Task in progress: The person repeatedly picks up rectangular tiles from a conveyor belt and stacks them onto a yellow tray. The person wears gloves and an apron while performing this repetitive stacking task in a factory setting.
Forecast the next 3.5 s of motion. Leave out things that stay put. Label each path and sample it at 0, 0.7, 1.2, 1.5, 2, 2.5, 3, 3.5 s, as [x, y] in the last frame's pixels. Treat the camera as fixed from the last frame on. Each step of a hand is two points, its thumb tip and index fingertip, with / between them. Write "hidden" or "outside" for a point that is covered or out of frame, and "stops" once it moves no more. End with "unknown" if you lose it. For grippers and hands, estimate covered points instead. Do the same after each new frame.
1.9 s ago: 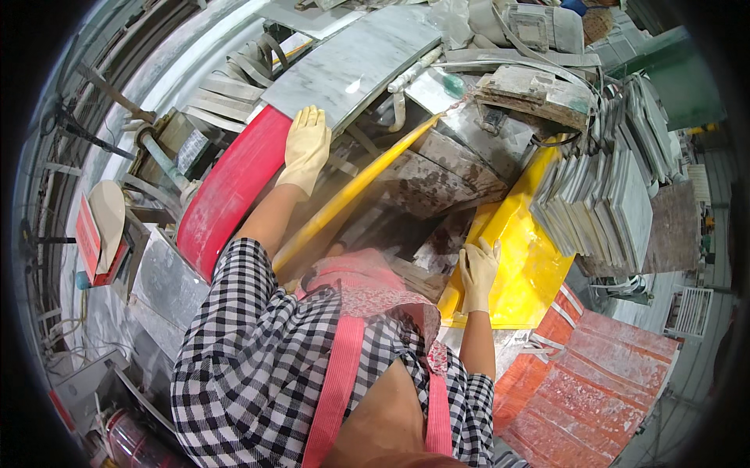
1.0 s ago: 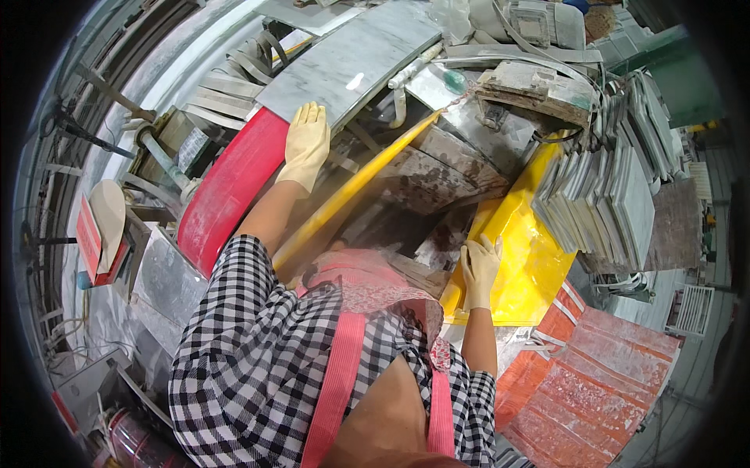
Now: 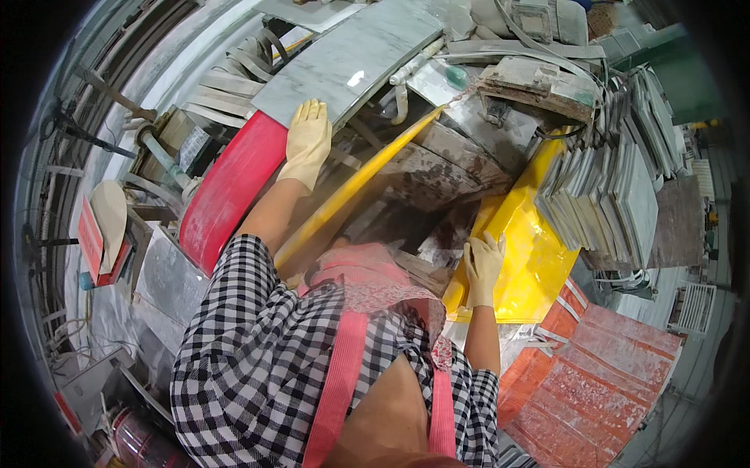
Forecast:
grey marble tile: [314, 85] [314, 85] [314, 85] [314, 85] [314, 85] [314, 85] [314, 85] [301, 102]

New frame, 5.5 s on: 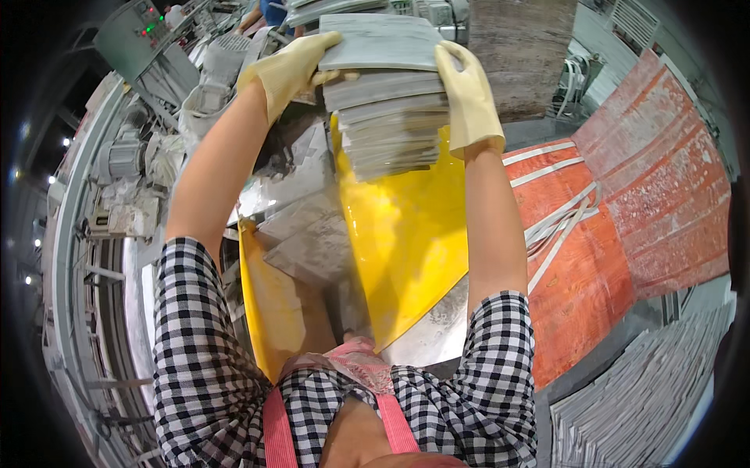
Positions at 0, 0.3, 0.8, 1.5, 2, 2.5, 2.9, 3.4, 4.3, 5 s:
left hand: [341, 32]/[340, 47] [337, 58]/[319, 57] [329, 77]/[313, 58] [234, 280]/[229, 276] [245, 256]/[242, 257] [263, 261]/[263, 269] [312, 265]/[315, 279] [388, 336]/[387, 329] [391, 418]/[393, 412] [551, 413]/[555, 406]
right hand: [444, 47]/[446, 41] [440, 53]/[438, 49] [453, 48]/[458, 37] [411, 289]/[419, 278] [406, 277]/[408, 281] [403, 282]/[410, 282] [405, 278]/[414, 271] [553, 298]/[542, 289] [366, 349]/[364, 342] [345, 338]/[339, 330]

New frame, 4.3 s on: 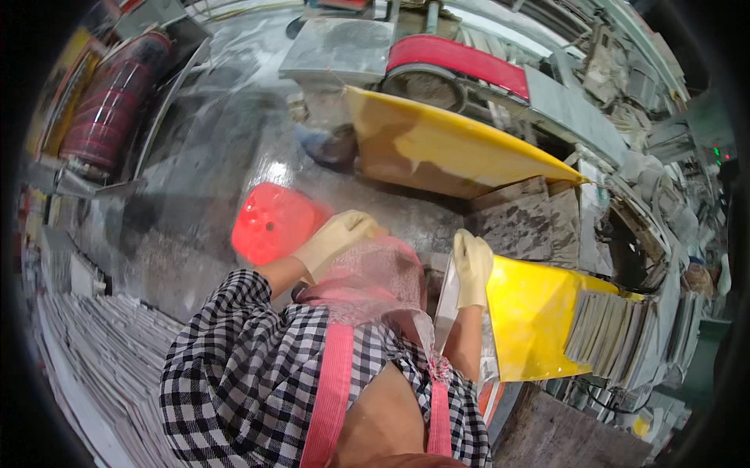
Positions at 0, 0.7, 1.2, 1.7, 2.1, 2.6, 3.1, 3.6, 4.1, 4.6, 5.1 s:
red plastic stool: [274, 225] [274, 225] [274, 225] [274, 225] [280, 214] [292, 218] [295, 223] [297, 222] [295, 227] stops
left hand: [372, 222]/[372, 225] [241, 355]/[245, 360] [220, 328]/[223, 331] [268, 280]/[269, 277] [290, 273]/[290, 271] [284, 274]/[282, 268] [201, 283]/[200, 279] [262, 191]/[286, 188] [316, 186]/[340, 190] [236, 149]/[252, 140] [325, 176]/[343, 178]
right hand: [458, 236]/[460, 236] [467, 219]/[471, 215] [419, 222]/[425, 217] [344, 150]/[337, 147] [323, 174]/[305, 171] [242, 228]/[230, 239] [379, 199]/[366, 200] [345, 235]/[334, 234] stops

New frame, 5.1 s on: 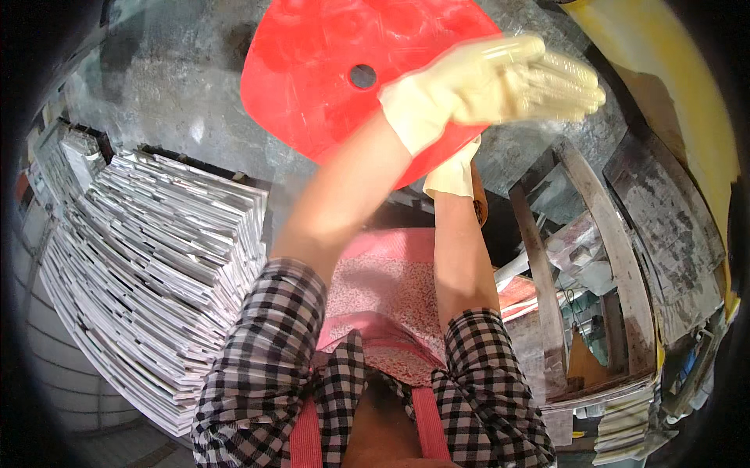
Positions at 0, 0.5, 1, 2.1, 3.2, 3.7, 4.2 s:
red plastic stool: [368, 77] [371, 73] [383, 70] [370, 57] stops
right hand: [477, 110]/[456, 89] [475, 103]/[453, 82] [476, 99]/[456, 80] [577, 110]/[547, 89] [383, 75]/[400, 107] [496, 126]/[490, 143] [536, 209]/[519, 211]

